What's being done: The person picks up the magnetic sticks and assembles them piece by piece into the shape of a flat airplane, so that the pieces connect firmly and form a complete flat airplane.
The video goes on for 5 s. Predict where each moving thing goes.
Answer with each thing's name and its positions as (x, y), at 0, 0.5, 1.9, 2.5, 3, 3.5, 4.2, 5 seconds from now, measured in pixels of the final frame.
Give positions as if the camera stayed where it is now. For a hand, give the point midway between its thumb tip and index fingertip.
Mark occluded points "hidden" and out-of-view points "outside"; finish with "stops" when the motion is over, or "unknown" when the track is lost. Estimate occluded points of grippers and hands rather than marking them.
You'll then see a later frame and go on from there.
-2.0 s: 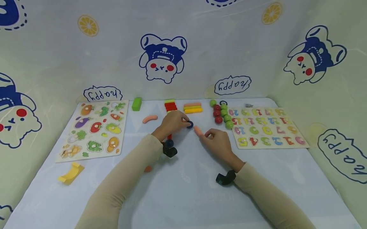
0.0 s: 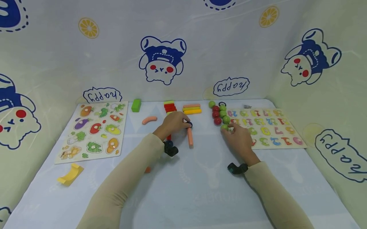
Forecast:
green magnetic ball: (224, 127) (200, 152) (190, 149) stops
left hand: (190, 125) (189, 125) (169, 145) (169, 148) stops
right hand: (224, 129) (199, 153) (190, 151) (190, 151) (190, 151) (191, 150) (191, 132) (172, 120)

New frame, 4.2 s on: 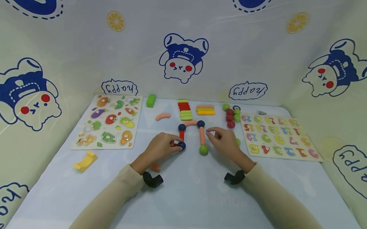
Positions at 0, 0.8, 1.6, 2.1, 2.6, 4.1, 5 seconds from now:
short light green magnetic stick: (186, 118) (185, 119) (195, 113) (195, 146) stops
left hand: (181, 147) (181, 147) (182, 147) (182, 147) (183, 147) (161, 170) (161, 171)
right hand: (205, 133) (185, 119) (191, 118) (195, 149) (193, 150) (196, 150) (187, 114)

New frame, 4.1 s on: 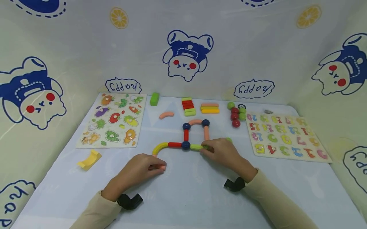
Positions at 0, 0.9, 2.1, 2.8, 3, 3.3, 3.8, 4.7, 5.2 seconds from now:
short light green magnetic stick: (190, 114) (189, 114) (183, 163) (172, 168) stops
right hand: (199, 149) (191, 113) (183, 164) (173, 170) (173, 170) (174, 168) (209, 145) (227, 143) (222, 145)

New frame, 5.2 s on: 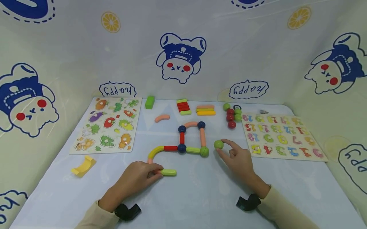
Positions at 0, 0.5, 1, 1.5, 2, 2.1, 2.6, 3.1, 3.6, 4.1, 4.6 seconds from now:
green magnetic ball: (218, 144) (187, 173) (180, 172) stops
short light green magnetic stick: (185, 113) (185, 113) (185, 113) (185, 113) (185, 113) (185, 113) (185, 113) (189, 113) (198, 152) (193, 179) (183, 186)
left hand: (162, 175) (162, 174) (162, 174) (175, 173) (181, 175) stops
right hand: (218, 147) (186, 175) (179, 174) (188, 149) (188, 111) (186, 110) (187, 112) (191, 116) (200, 154) (195, 183) (183, 195)

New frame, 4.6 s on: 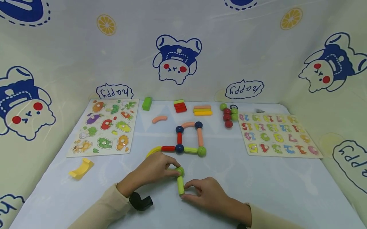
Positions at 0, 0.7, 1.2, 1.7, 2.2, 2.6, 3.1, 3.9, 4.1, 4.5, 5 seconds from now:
red magnetic ball: (228, 124) (228, 124) (228, 124) (228, 124) (229, 124) (229, 126) (206, 153) (179, 203) (179, 202) (178, 202) (176, 202)
right hand: (181, 195) (177, 196) (178, 196) (215, 137) (227, 123) (227, 127) (204, 154) (178, 206) (178, 205) (177, 204) (174, 205)

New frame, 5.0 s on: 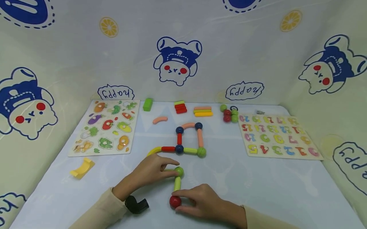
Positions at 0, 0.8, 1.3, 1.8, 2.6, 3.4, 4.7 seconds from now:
curved pink magnetic stick: (160, 119) (160, 119) (160, 119) (160, 119) (202, 174) (196, 194) (190, 211)
left hand: (176, 172) (174, 204) (175, 203) (175, 204) (177, 203) stops
right hand: (174, 205) (186, 168) (169, 118) (162, 120) (204, 176) (198, 196) (191, 215)

